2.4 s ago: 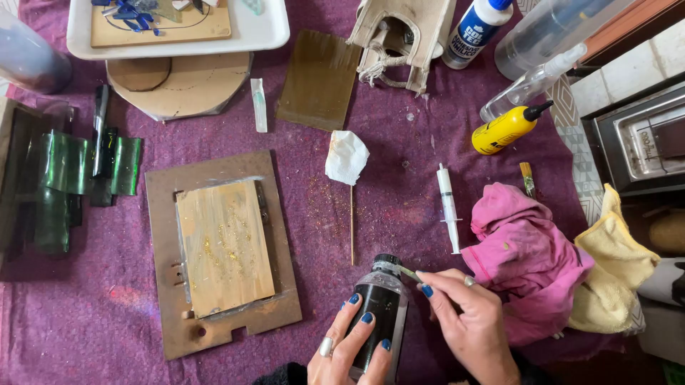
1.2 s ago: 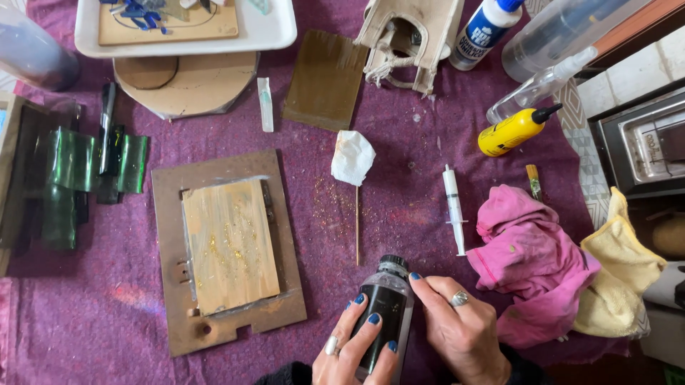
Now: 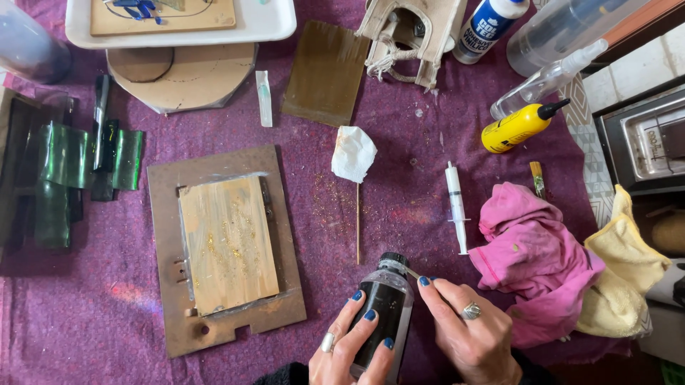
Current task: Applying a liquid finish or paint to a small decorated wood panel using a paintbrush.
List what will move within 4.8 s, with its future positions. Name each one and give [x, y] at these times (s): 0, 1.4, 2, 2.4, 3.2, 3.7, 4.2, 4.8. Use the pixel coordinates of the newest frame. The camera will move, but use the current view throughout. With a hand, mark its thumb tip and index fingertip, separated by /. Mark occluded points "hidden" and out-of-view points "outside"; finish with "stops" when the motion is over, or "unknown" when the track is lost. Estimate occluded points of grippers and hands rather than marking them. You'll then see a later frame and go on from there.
left hand: [386, 340]/[388, 342] [402, 353]/[411, 353] [403, 353]/[401, 348] [403, 354]/[401, 350] [403, 355]/[401, 352] [404, 353]/[402, 351] [403, 353]/[407, 355] [406, 358]/[407, 361]
right hand: [439, 293]/[425, 279] [443, 282]/[435, 269] [437, 300]/[426, 280] [436, 298]/[421, 280] [438, 291]/[428, 277] [432, 303]/[422, 280] [436, 303]/[421, 281] [428, 284]/[422, 273]

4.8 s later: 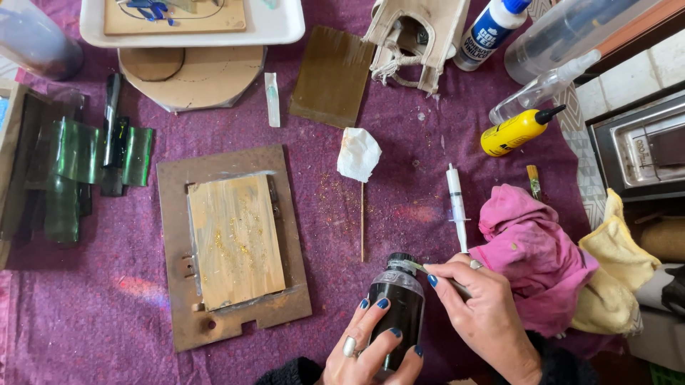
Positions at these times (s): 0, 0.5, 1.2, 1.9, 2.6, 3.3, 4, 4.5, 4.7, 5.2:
clear varnish bottle with black label and cap: [395, 317] [406, 321] [406, 321] [404, 321] [402, 320] [407, 319] [402, 319] [403, 315] [406, 320] [411, 324]
left hand: [413, 348]/[414, 351] [414, 375]/[435, 377] [418, 381]/[429, 378] [437, 370]/[416, 347] [434, 373]/[417, 354] [414, 371]/[438, 375] [416, 364]/[407, 341] [418, 362]/[407, 337] [427, 369]/[414, 339] [431, 367]/[424, 352]
right hand: [435, 278]/[429, 267] [450, 299]/[439, 280] [447, 283]/[441, 274] [452, 296]/[436, 278] [436, 285]/[429, 272] [449, 292]/[438, 278] [445, 301]/[433, 280] [446, 296]/[430, 279] [440, 293]/[429, 277] [459, 294]/[449, 278]

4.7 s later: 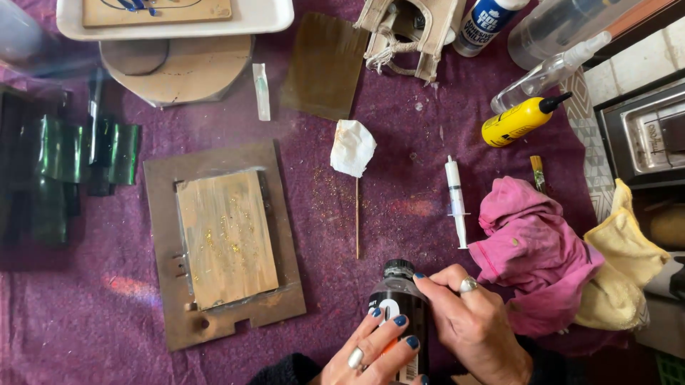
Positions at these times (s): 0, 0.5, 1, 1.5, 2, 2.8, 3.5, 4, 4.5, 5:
small flat metal file: [413, 276] [429, 277] [420, 277] [418, 277] [426, 280] [418, 285] [417, 285] [413, 281] [417, 283] [428, 277]
left hand: [422, 372]/[407, 342] [424, 371]/[417, 358] [396, 371]/[412, 356] [391, 364]/[408, 348] [407, 363]/[420, 364] outside/[419, 383] [408, 377]/[421, 377] [409, 375]/[409, 357] [422, 381]/[434, 379] outside/[408, 363]
right hand: [434, 292]/[421, 277] [454, 294]/[443, 278] [446, 302]/[429, 279] [441, 295]/[427, 280] [439, 290]/[429, 280] [442, 305]/[427, 288] [439, 301]/[426, 285] [440, 306]/[421, 284] [434, 294]/[423, 284] [448, 293]/[440, 278]

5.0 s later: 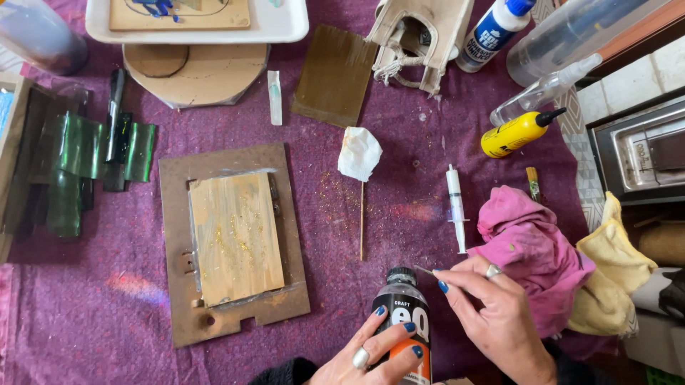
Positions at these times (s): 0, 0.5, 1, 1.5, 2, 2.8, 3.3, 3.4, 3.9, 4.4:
small flat metal file: [428, 272] [423, 280] [420, 277] [414, 276] [422, 277] [426, 282] [424, 286] [422, 285] [423, 286] [433, 285]
left hand: [400, 379]/[407, 355] [394, 381]/[414, 369] [390, 374]/[408, 367] [390, 362]/[415, 360] [405, 366]/[421, 367] [400, 382]/[408, 375] [413, 369]/[404, 345] [407, 366]/[403, 345] [419, 372]/[406, 346] [421, 377]/[412, 353]
right hand: [447, 287]/[440, 272] [444, 298]/[434, 284] [442, 294]/[429, 278] [440, 303]/[423, 277] [438, 289]/[430, 279] [447, 299]/[436, 284] [450, 319]/[435, 289] [450, 320]/[434, 290] [446, 307]/[432, 289] [446, 295]/[438, 285]

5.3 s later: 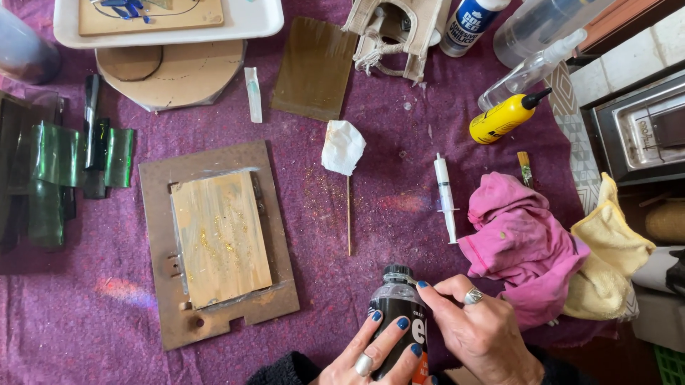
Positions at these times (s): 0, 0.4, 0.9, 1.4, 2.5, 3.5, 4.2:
clear varnish bottle with black label and cap: [398, 326] [399, 327] [405, 329] [408, 328] [396, 329] [376, 311] [390, 333]
small flat metal file: [414, 282] [398, 280] [401, 283] [393, 284] [422, 282] [424, 275] [433, 303]
left hand: [409, 360]/[415, 351] [413, 366]/[418, 354] [410, 368]/[429, 361] [415, 367]/[433, 358] [351, 357]/[362, 343] [356, 312]/[362, 292] [380, 362]/[370, 286]
right hand: [440, 302]/[425, 284] [428, 303]/[412, 283] [431, 292]/[421, 281] [433, 306]/[412, 287] [436, 295]/[424, 315] [419, 263]/[428, 283] [425, 295]/[443, 296]

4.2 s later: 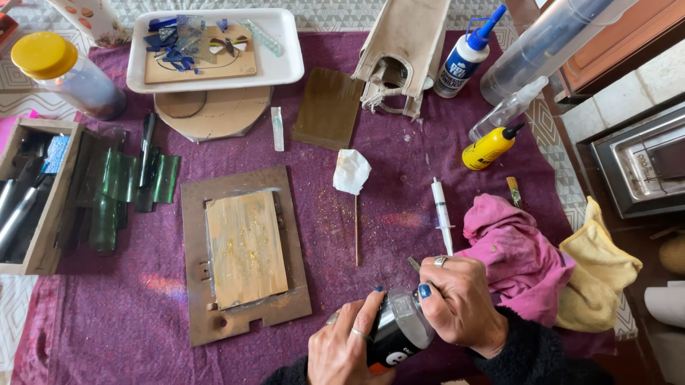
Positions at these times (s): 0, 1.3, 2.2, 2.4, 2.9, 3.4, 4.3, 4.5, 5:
clear varnish bottle with black label and cap: [394, 329] [374, 314] [437, 317] [429, 315] [423, 302] [426, 296] [433, 296] [436, 301] [441, 308]
small flat metal file: [415, 265] [470, 268] [470, 268] [470, 268] [470, 268] hidden hidden hidden hidden
pink cloth: [514, 256] [514, 256] [513, 265] [515, 267] [506, 269] [463, 256] [442, 246] stops
left hand: [387, 365]/[376, 290] [370, 347]/[365, 283] [445, 368]/[426, 286] [437, 366]/[413, 282] [407, 338]/[408, 271] [411, 304]/[423, 270] [426, 295]/[432, 271] [430, 306]/[437, 269] [431, 343]/[430, 264]
right hand: [421, 287]/[439, 293] [574, 273]/[583, 261] [536, 236]/[537, 228] [519, 238]/[550, 224] [536, 261]/[559, 277] [525, 301]/[495, 283] [474, 252]/[461, 255] [471, 258]/[458, 262] [479, 263]/[478, 277]

